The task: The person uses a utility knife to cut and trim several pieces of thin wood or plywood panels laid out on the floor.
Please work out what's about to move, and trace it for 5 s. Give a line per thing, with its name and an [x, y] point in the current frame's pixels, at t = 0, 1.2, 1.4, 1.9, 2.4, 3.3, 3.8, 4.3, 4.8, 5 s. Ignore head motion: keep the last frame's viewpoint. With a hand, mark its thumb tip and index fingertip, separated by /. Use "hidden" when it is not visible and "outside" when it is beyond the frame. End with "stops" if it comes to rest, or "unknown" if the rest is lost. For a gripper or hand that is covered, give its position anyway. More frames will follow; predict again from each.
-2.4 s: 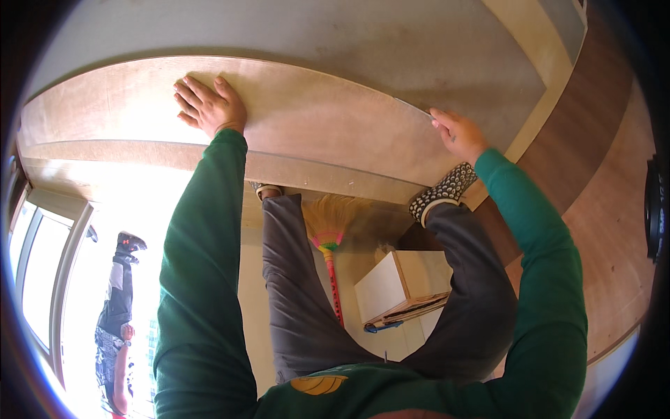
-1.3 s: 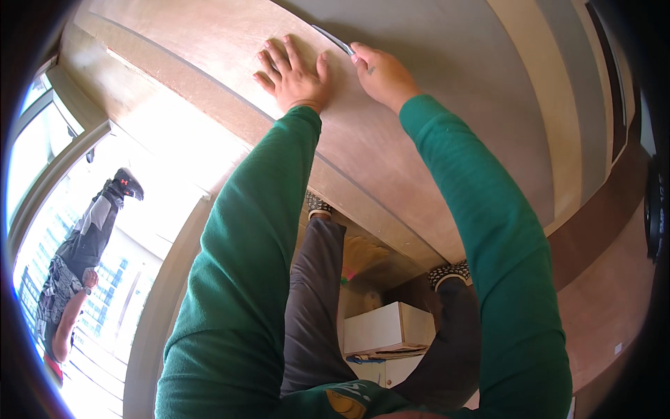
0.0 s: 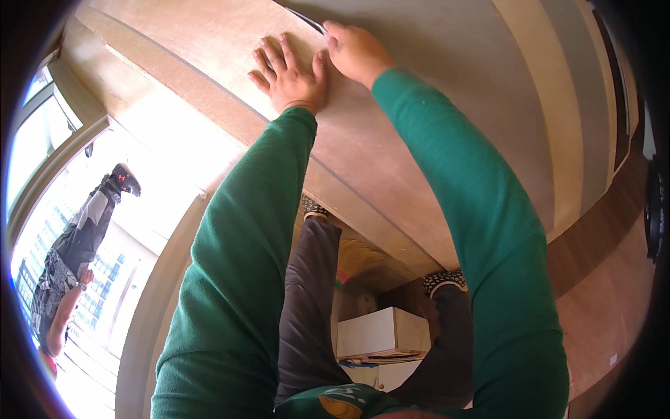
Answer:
grey scoring knife: [314, 25] [438, 155] [425, 135] [451, 177] [392, 106] [476, 212] [547, 102] [578, 136] [585, 179] [587, 169]
wide grey laminate sheet: [330, 8] [330, 8] [330, 8] [330, 8] [330, 8] [330, 8] [401, 42] [430, 76] [460, 102] [462, 106]
right hand: [329, 35]/[328, 24] [447, 171]/[444, 155] [439, 156]/[435, 139] [458, 192]/[456, 175] [405, 131]/[401, 109] [479, 231]/[481, 215] [542, 113]/[546, 107] [566, 145]/[570, 140] [572, 182]/[577, 175] [572, 173]/[575, 168]

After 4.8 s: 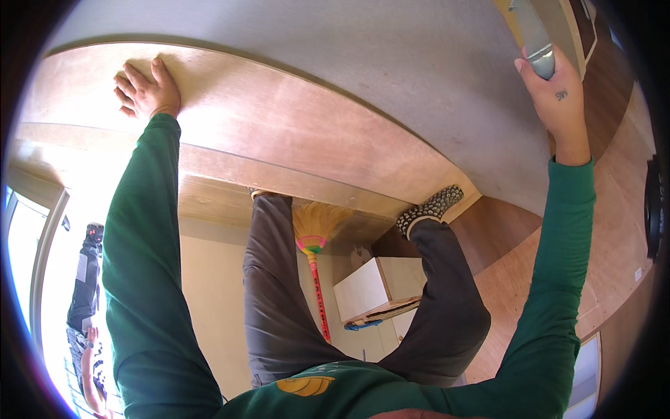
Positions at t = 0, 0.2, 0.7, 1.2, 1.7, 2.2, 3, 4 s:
grey scoring knife: [538, 48] [539, 39] outside outside [386, 237] [388, 272] [408, 376] hidden
wide grey laminate sheet: [256, 21] [253, 24] [246, 18] [241, 17] outside stops
right hand: [520, 56]/[524, 47] [518, 48]/[522, 43] outside outside [386, 252]/[390, 225] [374, 284]/[380, 276] [387, 384]/[388, 374] [409, 357]/[412, 354]

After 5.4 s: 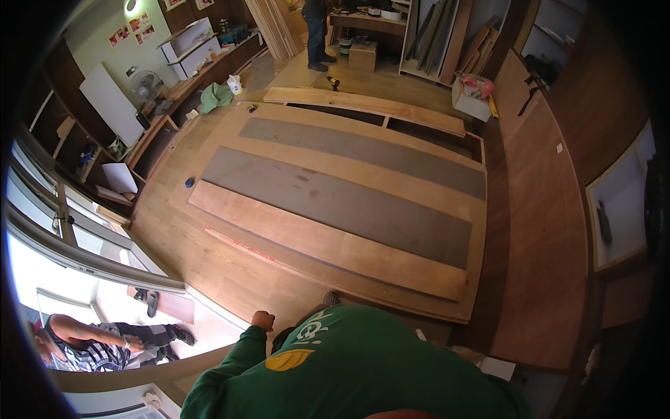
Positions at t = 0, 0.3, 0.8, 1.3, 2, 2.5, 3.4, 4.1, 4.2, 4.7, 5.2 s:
grey scoring knife: hidden hidden [390, 326] [356, 306] [331, 238] [300, 229] [307, 239] [285, 212] [276, 210] [255, 202] [308, 216]
left hand: [271, 331]/[269, 322] [263, 331]/[262, 324] [265, 293]/[268, 283] [247, 296]/[249, 293] [214, 283]/[223, 287] [253, 248]/[253, 249] [248, 203]/[235, 205] stops
right hand: [416, 341]/[417, 345] [412, 346]/[413, 349] [382, 328]/[386, 331] [352, 315]/[354, 316] [321, 242]/[326, 249] [293, 233]/[296, 238] [304, 238]/[304, 245] [289, 215]/[287, 213] [281, 213]/[279, 212] [260, 206]/[258, 206] [313, 216]/[310, 214]

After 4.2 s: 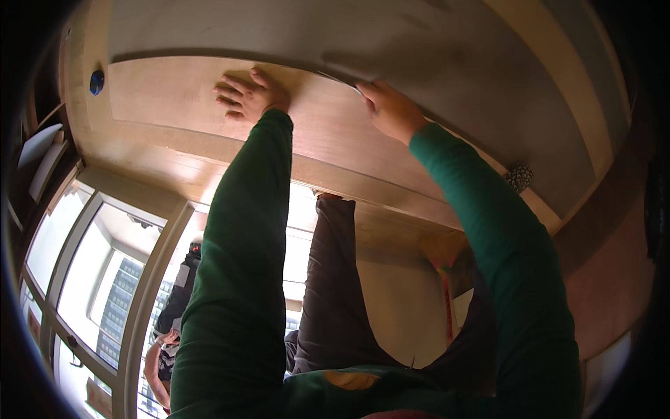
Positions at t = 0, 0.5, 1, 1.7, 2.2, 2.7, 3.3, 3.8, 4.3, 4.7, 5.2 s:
grey scoring knife: [349, 85] [271, 64] [448, 124] [300, 71] [309, 70] [422, 120] [449, 132] [474, 145] [432, 123] [480, 151] [379, 97]
right hand: [368, 100]/[358, 91] [291, 76]/[285, 73] [464, 137]/[454, 119] [321, 81]/[306, 67] [337, 80]/[323, 69] [439, 134]/[425, 115] [468, 152]/[457, 132] [485, 163]/[478, 148] [449, 144]/[438, 126] [491, 166]/[485, 151] [405, 118]/[391, 98]

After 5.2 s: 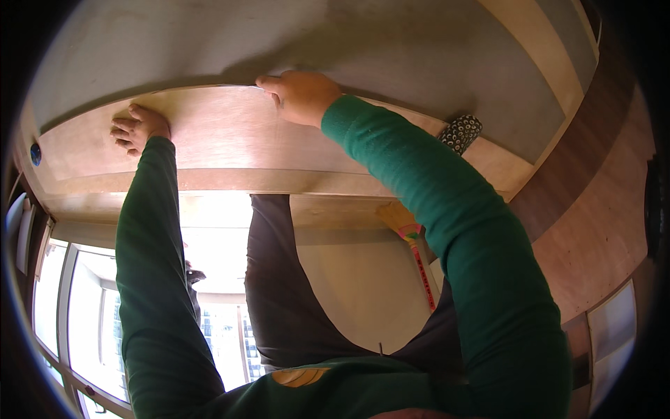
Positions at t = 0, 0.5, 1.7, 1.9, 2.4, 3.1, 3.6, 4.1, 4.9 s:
grey scoring knife: [253, 86] [337, 91] [176, 94] [134, 98] [103, 99] [94, 107] [165, 92] [174, 90] [179, 92]
right hand: [288, 99]/[269, 82] [367, 106]/[349, 90] [189, 103]/[182, 93] [144, 100]/[142, 92] [117, 103]/[112, 96] [96, 106]/[98, 98] [177, 92]/[160, 86] [181, 93]/[168, 86] [191, 99]/[176, 87]

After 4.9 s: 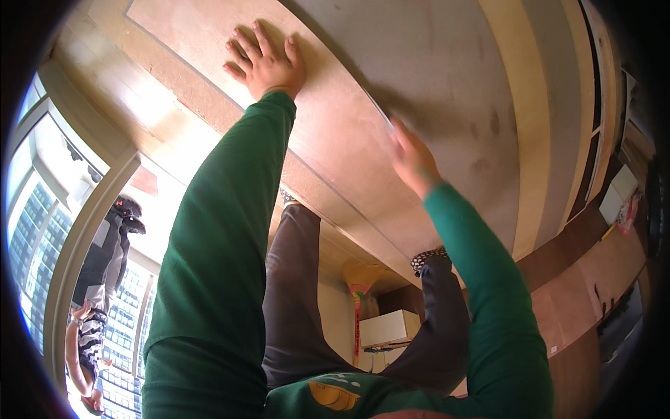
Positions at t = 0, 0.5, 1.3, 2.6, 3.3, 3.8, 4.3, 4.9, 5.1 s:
grey scoring knife: [385, 119] [308, 11] [411, 154] [555, 130] [564, 145] [541, 139] [425, 332] [394, 313] [396, 311]
wide grey laminate sheet: [461, 152] [461, 152] [461, 152] [487, 171] [494, 181] [487, 166] [472, 174] stops
right hand: [390, 136]/[387, 114] [321, 27]/[316, 15] [418, 171]/[415, 150] [542, 141]/[546, 133] [545, 150]/[548, 149] [527, 145]/[536, 135] [413, 332]/[410, 342] [380, 323]/[382, 319] [382, 321]/[386, 315]

